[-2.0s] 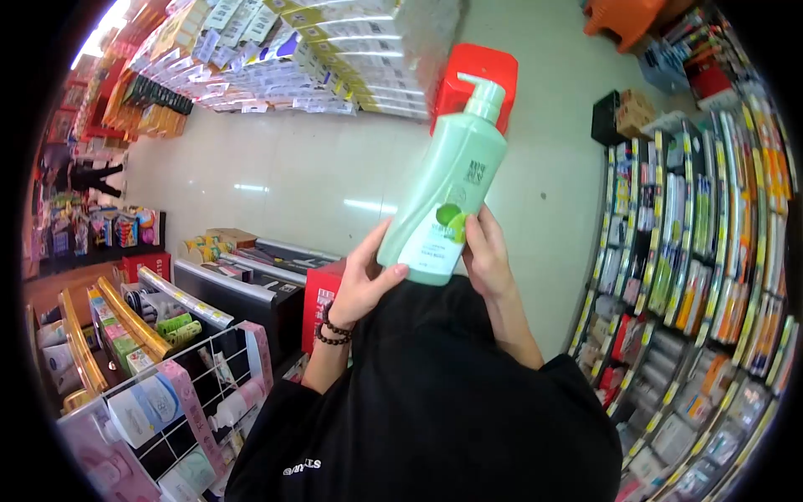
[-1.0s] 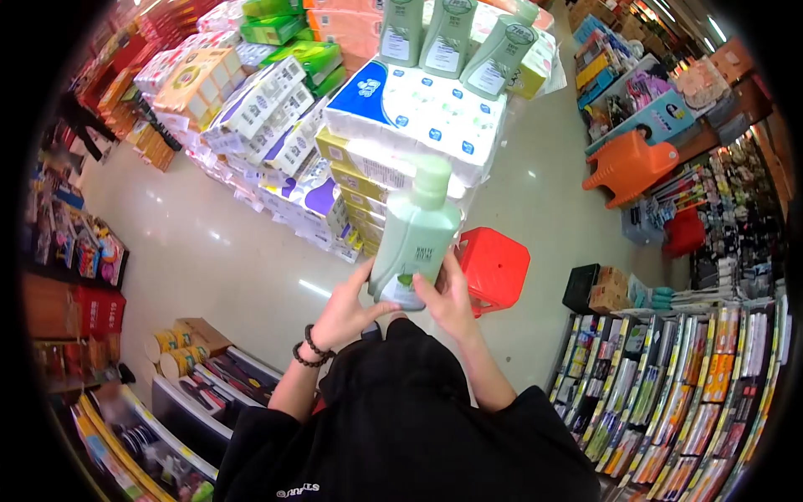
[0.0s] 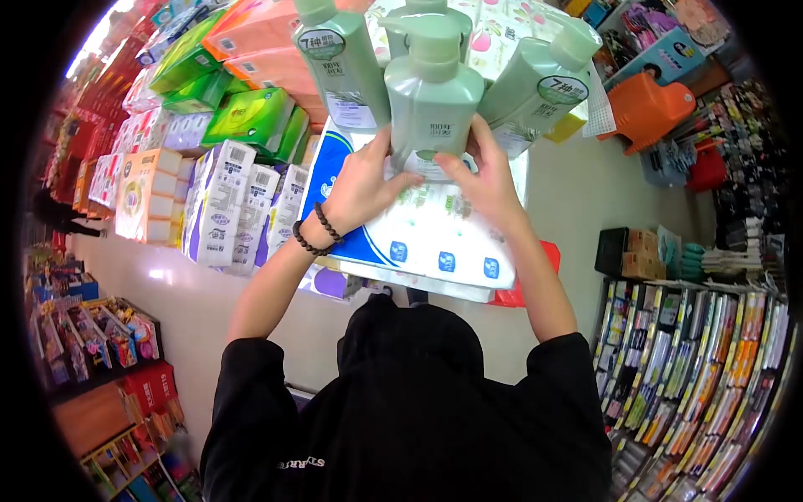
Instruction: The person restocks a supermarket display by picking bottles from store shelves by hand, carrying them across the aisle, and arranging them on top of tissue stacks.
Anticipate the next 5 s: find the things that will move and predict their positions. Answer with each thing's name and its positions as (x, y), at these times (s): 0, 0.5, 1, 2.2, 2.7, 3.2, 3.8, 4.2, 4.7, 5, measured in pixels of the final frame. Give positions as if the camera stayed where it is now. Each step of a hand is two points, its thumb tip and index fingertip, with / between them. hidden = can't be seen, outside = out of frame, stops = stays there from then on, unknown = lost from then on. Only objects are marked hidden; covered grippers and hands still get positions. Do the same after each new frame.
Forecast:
pale green pump shampoo bottle: (432, 107) (446, 113) (413, 102) hidden hidden hidden hidden hidden hidden hidden
left hand: (418, 179)/(400, 134) (412, 174)/(393, 125) (368, 179)/(367, 137) outside/(521, 501) outside outside outside outside outside outside
right hand: (434, 159)/(453, 106) (445, 184)/(470, 142) (484, 374)/(496, 366) (470, 499)/(470, 497) outside outside outside outside outside outside

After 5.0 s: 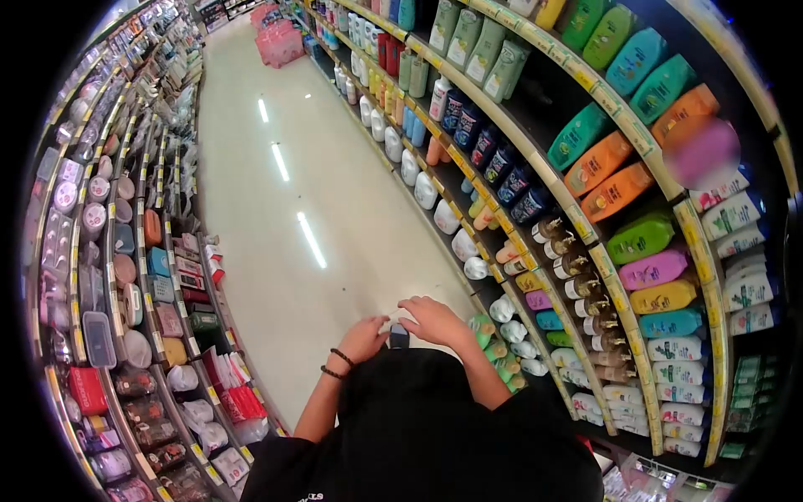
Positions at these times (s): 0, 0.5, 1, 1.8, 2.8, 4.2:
left hand: (388, 333)/(386, 319) (384, 246)/(386, 241) (337, 113)/(337, 112) (395, 27)/(400, 23) (431, 18)/(444, 9) (428, 22)/(443, 15)
right hand: (402, 322)/(402, 306) (397, 235)/(398, 230) (355, 102)/(351, 107) (409, 30)/(408, 29) (416, 36)/(438, 43) (416, 36)/(439, 46)

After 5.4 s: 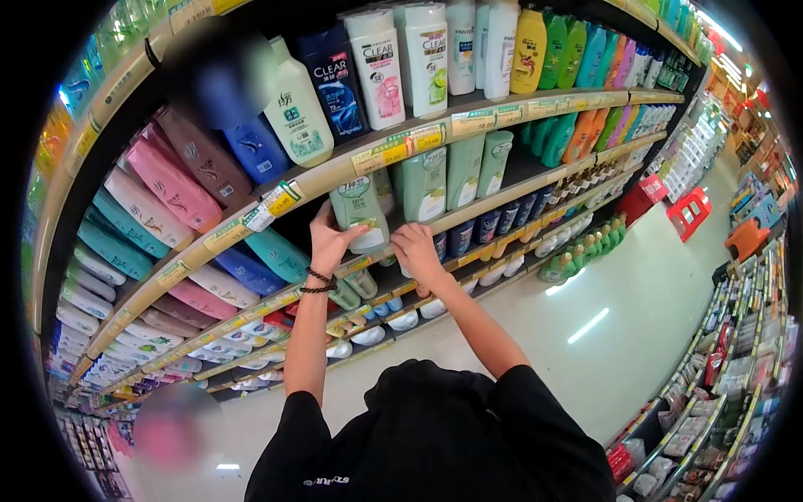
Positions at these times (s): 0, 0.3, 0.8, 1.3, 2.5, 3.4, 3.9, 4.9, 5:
pale green pump shampoo bottle with round sticker: (359, 211) (359, 212) (361, 207) (341, 218) (591, 349) (686, 272) (714, 261) (728, 209) (729, 202)
left hand: (365, 228)/(351, 201) (366, 228)/(350, 201) (365, 220)/(349, 196) (344, 222)/(324, 204) (572, 375)/(570, 343) (671, 289)/(675, 281) (704, 265)/(702, 263) (724, 209)/(720, 207) (726, 204)/(722, 202)
right hand: (393, 247)/(393, 240) (392, 249)/(393, 240) (393, 246)/(394, 229) (366, 251)/(375, 223) (608, 336)/(607, 326) (697, 255)/(700, 257) (725, 258)/(725, 259) (728, 206)/(728, 209) (730, 199)/(731, 202)

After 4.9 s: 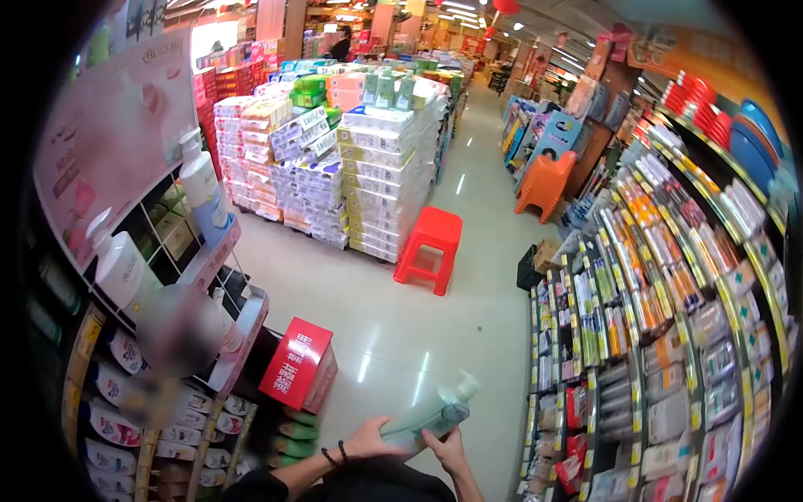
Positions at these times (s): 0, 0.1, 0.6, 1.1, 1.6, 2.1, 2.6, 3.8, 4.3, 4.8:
pale green pump shampoo bottle with round sticker: (429, 418) (432, 383) (435, 276) (435, 190) (412, 152) (407, 103) (404, 90) stops
left hand: (406, 450)/(402, 424) (411, 422)/(406, 398) (427, 318)/(416, 306) (433, 221)/(421, 216) (412, 177)/(404, 175) (402, 126)/(395, 113) (400, 106)/(393, 95) (387, 110)/(388, 102) (380, 126)/(383, 122) (452, 147)/(455, 140)
right hand: (421, 431)/(433, 412) (423, 401)/(439, 379) (426, 296)/(436, 286) (430, 206)/(434, 203) (408, 165)/(414, 160) (403, 113)/(411, 107) (399, 97)/(407, 93) (400, 114)/(406, 109) (429, 176)/(435, 176) (457, 225)/(462, 228)

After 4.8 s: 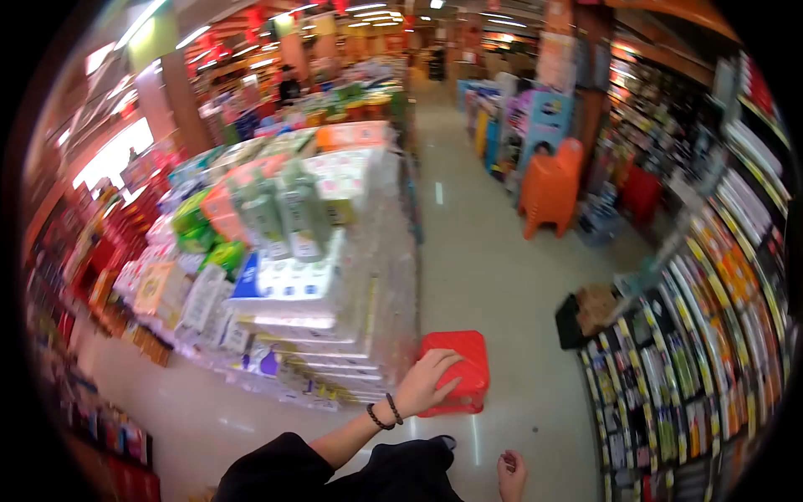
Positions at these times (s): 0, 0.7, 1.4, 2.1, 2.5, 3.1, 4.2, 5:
left hand: (457, 381)/(457, 358) (659, 490)/(665, 488) unknown
right hand: (498, 461)/(505, 451) outside unknown

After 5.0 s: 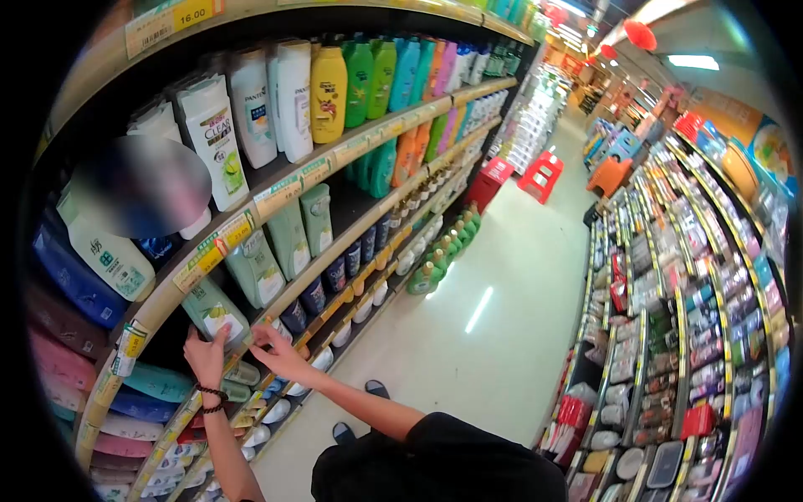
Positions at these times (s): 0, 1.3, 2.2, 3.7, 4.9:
pale green pump shampoo bottle with round sticker: (213, 311) (208, 310) (209, 303) (298, 381) (575, 241)
left hand: (225, 327)/(206, 322) (215, 333)/(208, 319) (232, 315)/(193, 299) (314, 397)/(276, 376) (576, 232)/(575, 227)
right hand: (252, 349)/(251, 329) (227, 344)/(237, 319) (237, 344)/(240, 302) (329, 418)/(302, 373) (565, 262)/(565, 260)

